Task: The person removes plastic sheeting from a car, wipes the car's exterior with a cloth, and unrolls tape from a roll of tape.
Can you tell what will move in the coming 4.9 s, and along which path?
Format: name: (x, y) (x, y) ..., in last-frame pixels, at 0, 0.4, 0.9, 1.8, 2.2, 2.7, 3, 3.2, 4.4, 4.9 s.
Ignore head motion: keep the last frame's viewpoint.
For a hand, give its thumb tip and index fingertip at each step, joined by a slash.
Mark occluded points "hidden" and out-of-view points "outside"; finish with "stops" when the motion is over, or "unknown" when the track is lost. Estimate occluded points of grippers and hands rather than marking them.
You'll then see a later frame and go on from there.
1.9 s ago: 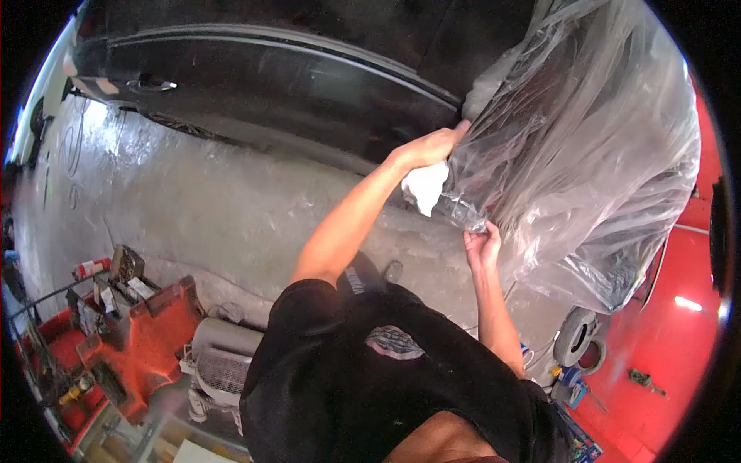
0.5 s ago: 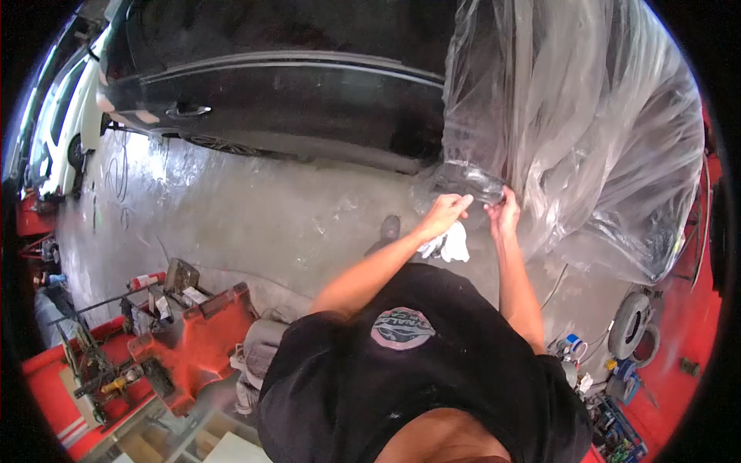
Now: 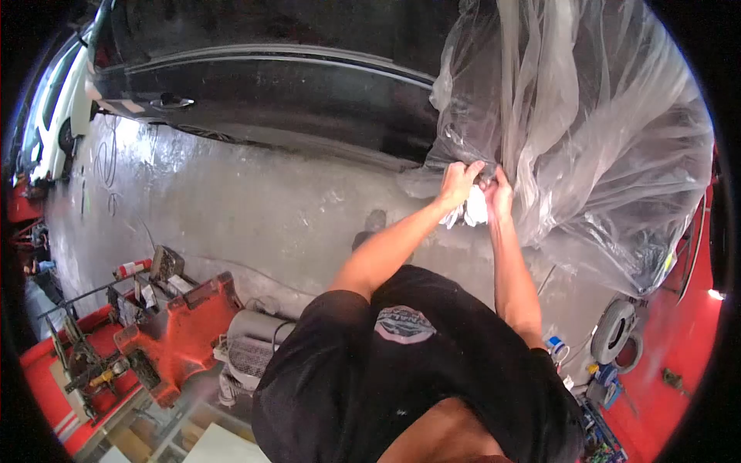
clear plastic sheeting: (567, 133) (565, 146) (565, 135) (571, 149) (577, 142) (554, 129) (548, 133) (551, 136) (557, 136) (557, 140)
white cloth: (471, 207) (450, 233) (459, 233) (447, 217) (438, 190) (417, 194) (419, 191) (422, 187) (456, 170) (432, 165)
left hand: (483, 160)/(476, 176) (463, 191)/(459, 204) (456, 183)/(460, 201) (441, 181)/(432, 169) (420, 155)/(419, 143) (438, 159)/(431, 155) (448, 154)/(443, 160) (449, 154)/(451, 159) (473, 151)/(468, 148) (469, 144)/(469, 147)
right hand: (500, 165)/(490, 164) (498, 166)/(493, 167) (494, 197)/(484, 194) (499, 165)/(490, 167) (498, 173)/(494, 170) (495, 209)/(490, 205) (495, 209)/(490, 206) (495, 210)/(490, 207) (498, 216)/(493, 213) (495, 214)/(491, 213)

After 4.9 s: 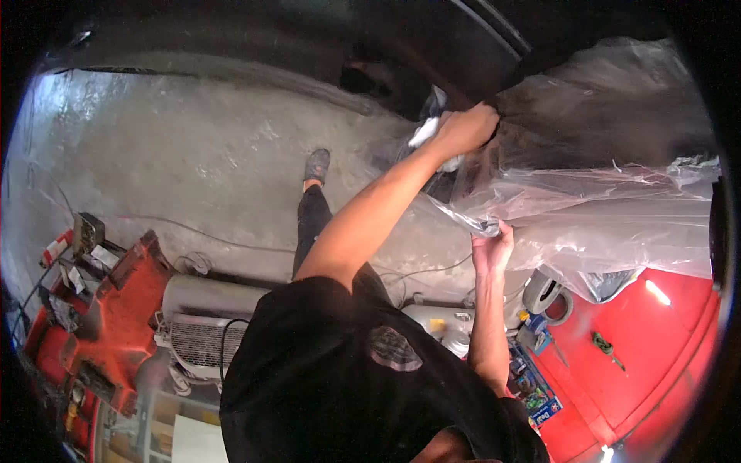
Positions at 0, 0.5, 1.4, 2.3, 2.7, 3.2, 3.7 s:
clear plastic sheeting: (602, 174) (593, 171) (588, 188) (604, 166) (604, 157) (607, 161) (617, 169)
white cloth: (431, 137) (441, 169) (495, 131) (390, 159) (315, 206) (398, 217) (445, 225)
left hand: (491, 126)/(485, 127) (447, 144)/(448, 125) (493, 114)/(497, 109) (418, 148)/(434, 138) (306, 199)/(306, 185) (385, 197)/(373, 152) (444, 207)/(451, 174)
right hand: (502, 221)/(497, 218) (497, 234)/(493, 221) (505, 236)/(497, 222) (500, 226)/(495, 215) (522, 164)/(514, 155) (517, 194)/(510, 196) (533, 231)/(539, 226)

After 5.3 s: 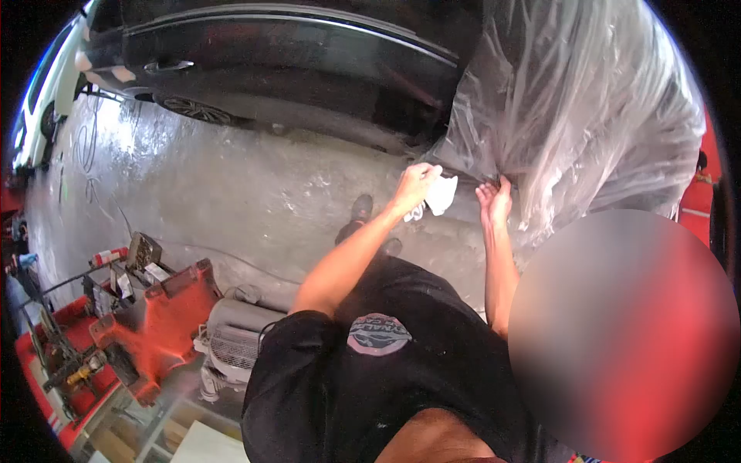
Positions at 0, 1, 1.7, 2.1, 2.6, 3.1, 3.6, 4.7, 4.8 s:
clear plastic sheeting: (573, 116) (573, 143) (573, 143) (620, 54) (633, 69) (599, 23) (597, 3) (624, 82) (607, 91)
white cloth: (438, 193) (324, 250) (342, 209) (239, 198) (197, 174) hidden hidden hidden hidden
left hand: (437, 172)/(435, 176) (315, 239)/(313, 241) (326, 175)/(340, 177) (228, 179)/(236, 176) (183, 163)/(190, 156) unknown
right hand: (505, 177)/(498, 173) (434, 217)/(437, 217) (335, 219)/(331, 178) unknown

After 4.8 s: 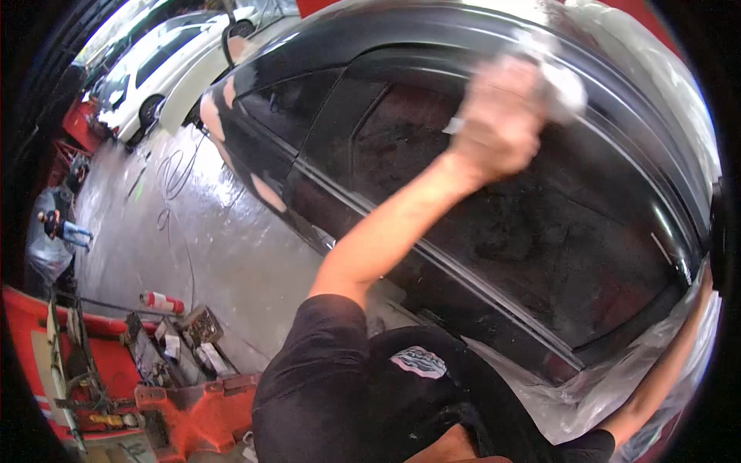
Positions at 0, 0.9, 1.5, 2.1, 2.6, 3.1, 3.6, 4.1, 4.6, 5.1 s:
clear plastic sheeting: (660, 336) (624, 375) (634, 370) (624, 392) (639, 394) (636, 365) (639, 350) (623, 376) (629, 378) (636, 380)
white cloth: (546, 83) (327, 148) (351, 192) (342, 148) (435, 214) (587, 298) (635, 244) (406, 224) (392, 236) (381, 245)
left hand: (535, 127)/(541, 98) (338, 166)/(327, 146) (367, 204)/(353, 182) (367, 176)/(360, 161) (433, 237)/(433, 212) (558, 302)/(574, 288) (624, 286)/(625, 271) (431, 248)/(424, 231) unknown

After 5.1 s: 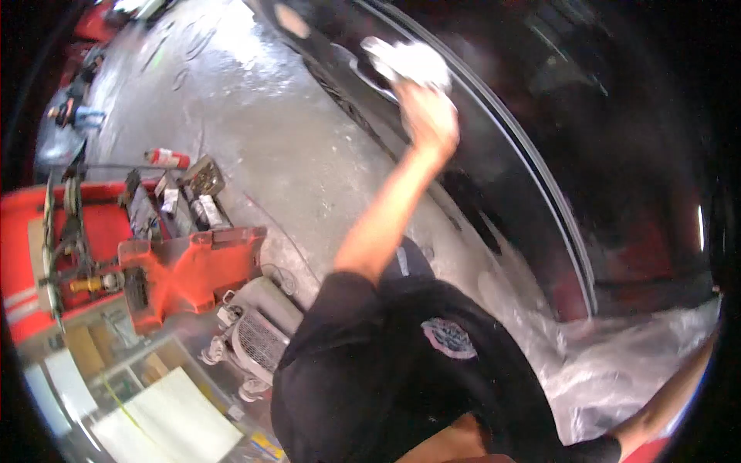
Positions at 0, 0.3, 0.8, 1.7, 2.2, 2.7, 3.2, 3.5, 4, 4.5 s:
clear plastic sheeting: (619, 370) (639, 354) (667, 354) (674, 357) (659, 344) (659, 358) (650, 364) (644, 360) (644, 356) (637, 364)
white cloth: (411, 65) (385, 39) (359, 5) (319, 61) (431, 185) (416, 176) (367, 104) (484, 187) (339, 48) (410, 114)
left hand: (442, 107)/(431, 91) (412, 53)/(392, 38) (372, 16)/(362, 7) (336, 63)/(339, 63) (424, 175)/(435, 175) (416, 165)/(428, 164) (398, 116)/(386, 103) (497, 213)/(487, 191) (351, 55)/(343, 50) (428, 121)/(418, 108)

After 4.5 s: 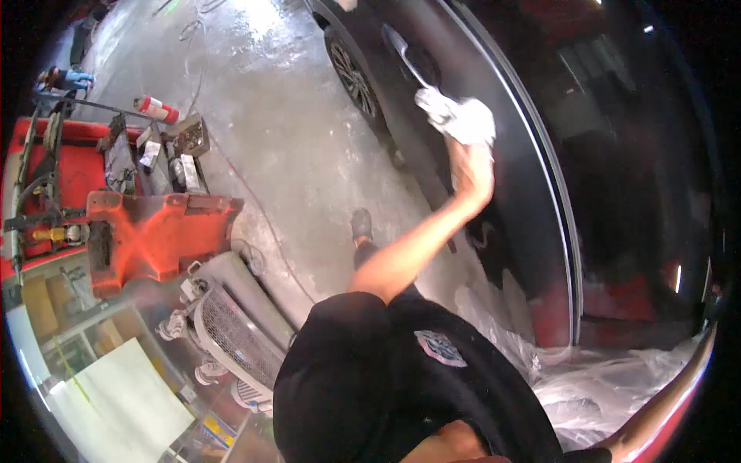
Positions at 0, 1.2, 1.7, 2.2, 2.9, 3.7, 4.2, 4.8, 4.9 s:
clear plastic sheeting: (602, 394) (628, 385) (634, 392) (634, 392) (634, 392) (634, 392) (634, 392) hidden hidden
white cloth: (461, 119) (460, 241) (456, 164) outside hidden outside outside outside outside
left hand: (478, 133)/(469, 116) (471, 228)/(473, 233) (458, 149)/(466, 140) (402, 42)/(430, 33) (245, 130)/(241, 135) outside/(235, 2) (200, 16)/(202, 19) outside outside

